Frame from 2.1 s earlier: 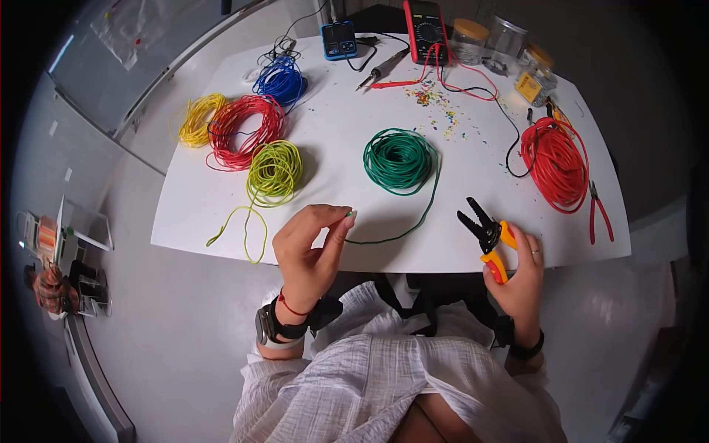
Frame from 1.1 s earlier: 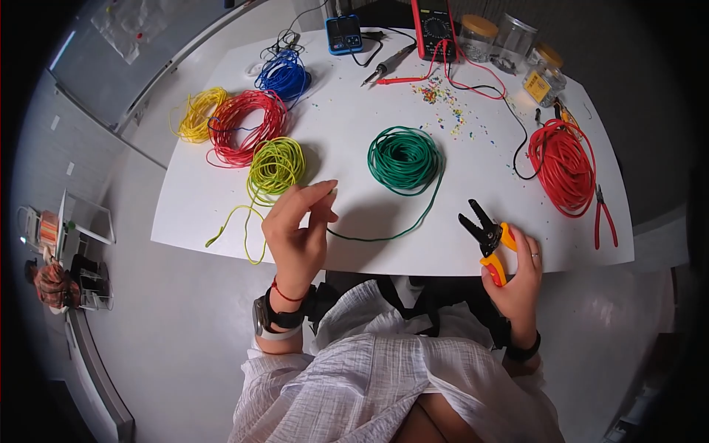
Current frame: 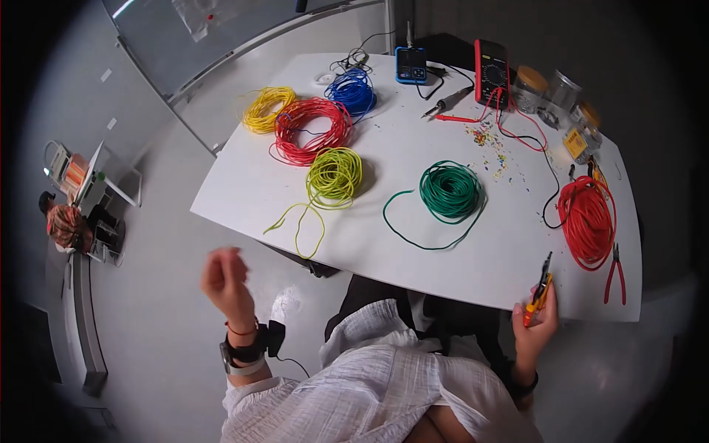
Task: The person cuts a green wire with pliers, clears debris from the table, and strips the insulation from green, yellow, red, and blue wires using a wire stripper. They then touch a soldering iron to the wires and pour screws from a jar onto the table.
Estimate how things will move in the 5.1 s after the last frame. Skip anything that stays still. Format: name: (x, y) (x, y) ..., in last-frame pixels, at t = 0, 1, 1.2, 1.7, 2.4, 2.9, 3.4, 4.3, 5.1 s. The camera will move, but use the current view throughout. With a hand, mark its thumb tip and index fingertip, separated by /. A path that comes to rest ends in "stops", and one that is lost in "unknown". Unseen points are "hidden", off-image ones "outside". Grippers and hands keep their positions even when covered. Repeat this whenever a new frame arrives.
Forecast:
orange-handled wire stripper: (539, 293) (419, 292) (420, 284) (408, 287) (384, 282) (383, 284) (383, 287) (385, 289) (398, 301)
left hand: (238, 252)/(245, 253) (344, 261)/(351, 259) (341, 261)/(342, 253) (310, 249)/(309, 243) (319, 272)/(318, 266) (332, 277)/(328, 269) (335, 279)/(331, 270) (333, 277)/(329, 270) (337, 297)/(336, 293)
right hand: (516, 309)/(544, 280) (421, 321)/(431, 280) (419, 314)/(429, 276) (410, 316)/(418, 278) (400, 307)/(402, 266) (399, 311)/(400, 267) (400, 314)/(402, 270) (402, 315)/(402, 272) (419, 302)/(424, 279)

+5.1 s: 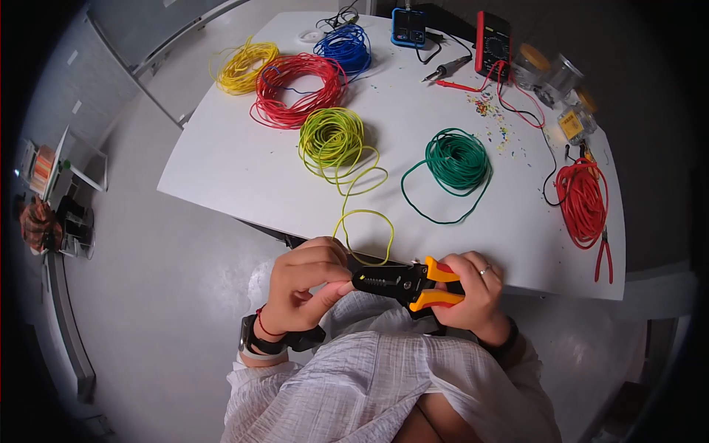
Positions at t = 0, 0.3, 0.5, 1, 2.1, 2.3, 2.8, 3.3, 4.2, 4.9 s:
orange-handled wire stripper: (414, 285) (562, 245) (514, 271) (412, 274) (406, 277) stops
yellow-green wire coil: (331, 141) (332, 139) (340, 141) (345, 140) stops
left hand: (352, 288)/(351, 284) (322, 262)/(324, 263) (364, 259)/(364, 256) (375, 268)/(377, 261) (373, 280)/(372, 269) (372, 281)/(370, 270) (373, 282)/(373, 270) (374, 284)/(375, 275) (371, 285)/(372, 276) (369, 287)/(373, 277)
right hand: (435, 284)/(445, 259) (526, 271)/(529, 259) (491, 304)/(494, 290) (421, 309)/(434, 257) (421, 309)/(433, 255) (420, 309)/(433, 257) (421, 308)/(434, 257) (419, 308)/(432, 254) (416, 311)/(428, 256) (417, 314)/(429, 259)

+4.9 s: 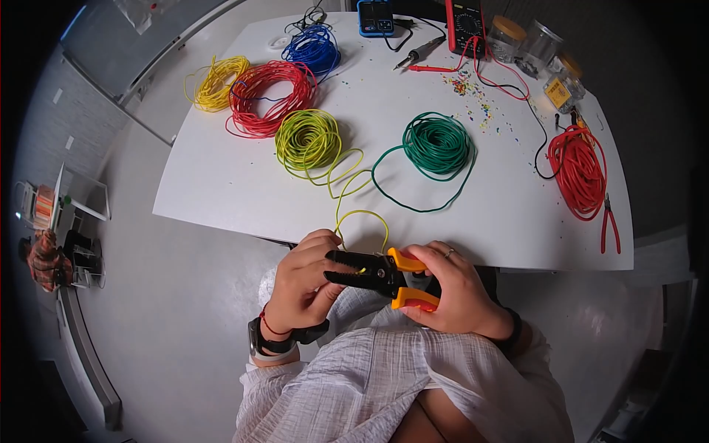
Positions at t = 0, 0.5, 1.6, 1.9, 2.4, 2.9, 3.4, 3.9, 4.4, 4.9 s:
orange-handled wire stripper: (389, 276) (392, 277) (406, 281) (409, 280) (406, 279) (397, 271) (400, 273) (398, 268) (436, 234) (416, 267)
yellow-green wire coil: (308, 142) (308, 142) (312, 142) (313, 143) (315, 149) (321, 160) (327, 157) (330, 157) (327, 157) (323, 157)
left hand: (349, 284)/(352, 274) (356, 285)/(357, 273) (367, 290)/(368, 278) (370, 292)/(369, 283) (368, 285)/(361, 280) (351, 261)/(352, 257) (355, 278)/(353, 271) (356, 266)/(344, 263) (358, 249)/(360, 245) (360, 250)/(363, 245)
right hand: (405, 306)/(411, 250) (406, 307)/(413, 253) (423, 309)/(423, 258) (427, 304)/(433, 256) (422, 316)/(422, 261) (416, 319)/(400, 266) (424, 294)/(438, 248) (421, 301)/(428, 252) (431, 303)/(420, 240) (419, 317)/(421, 250)

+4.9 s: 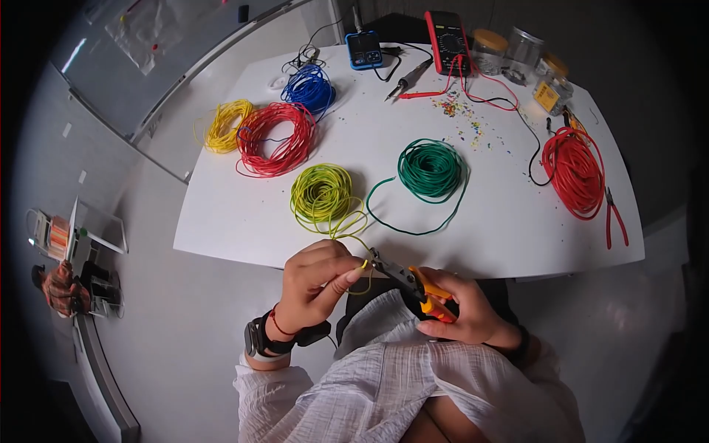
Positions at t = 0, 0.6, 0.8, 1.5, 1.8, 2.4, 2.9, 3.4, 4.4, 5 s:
orange-handled wire stripper: (414, 285) (404, 291) (406, 292) (410, 296) (409, 297) (408, 299) (408, 299) (409, 299) (410, 306) (419, 295)
left hand: (360, 273)/(362, 268) (358, 282)/(358, 275) (359, 283)/(357, 277) (361, 292)/(359, 286) (361, 294)/(359, 286) (363, 298)/(362, 290) (362, 298)/(364, 289) (364, 297)/(364, 288) (365, 303)/(358, 299) (369, 305)/(364, 295)
right hand: (420, 330)/(418, 270) (415, 329)/(413, 275) (416, 327)/(417, 274) (426, 324)/(427, 273) (427, 324)/(426, 273) (424, 328)/(424, 276) (424, 328)/(424, 276) (426, 327)/(426, 275) (430, 326)/(426, 280) (439, 300)/(445, 268)

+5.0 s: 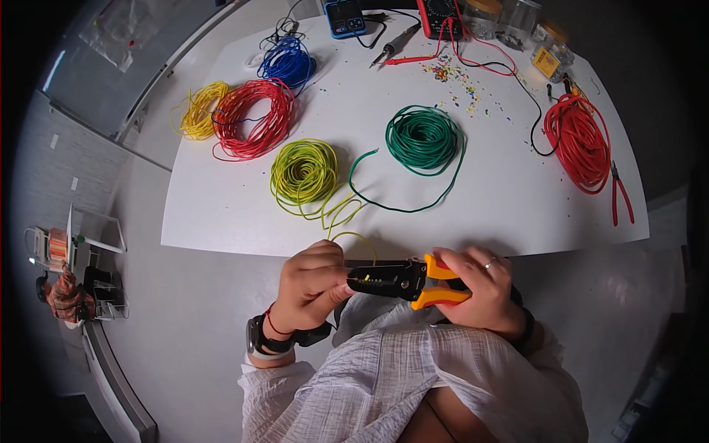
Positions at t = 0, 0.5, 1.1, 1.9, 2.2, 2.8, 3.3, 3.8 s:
orange-handled wire stripper: (414, 281) (426, 287) (423, 279) (424, 266) (423, 262) (424, 259) (427, 262) (479, 243)
left hand: (359, 296)/(353, 285) (365, 297)/(361, 294) (360, 268)/(359, 261) (364, 254)/(370, 241) stops
right hand: (437, 285)/(443, 251) (443, 315)/(443, 267) (434, 320)/(425, 273) (433, 315)/(417, 269) (434, 313)/(416, 267) (439, 313)/(416, 271) (436, 313)/(417, 273) (479, 295)/(466, 251)

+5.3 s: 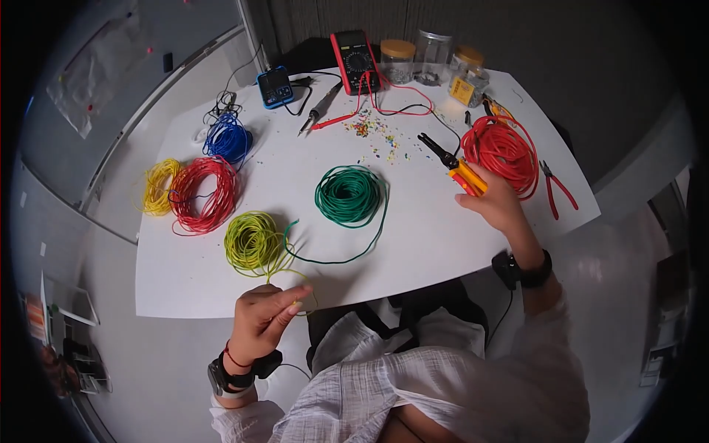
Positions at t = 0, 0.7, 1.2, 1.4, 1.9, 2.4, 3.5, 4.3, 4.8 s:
orange-handled wire stripper: (455, 166) (455, 161) (458, 179) (453, 218) (454, 230) (430, 305) (483, 247) (487, 228) (474, 253)
left hand: (297, 308)/(304, 292) (314, 303)/(310, 282) (263, 301)/(238, 267) (273, 322)/(255, 293) (266, 333)/(264, 328) (353, 345)/(352, 341) (336, 327)/(336, 322) (161, 235)/(160, 230) (188, 230)/(191, 221)
right hand: (460, 198)/(470, 166) (466, 186)/(473, 154) (490, 205)/(446, 210) (488, 259)/(443, 242) (479, 255)/(479, 209) (456, 306)/(444, 274) (480, 293)/(475, 241) (482, 275)/(464, 225) (470, 290)/(456, 239)

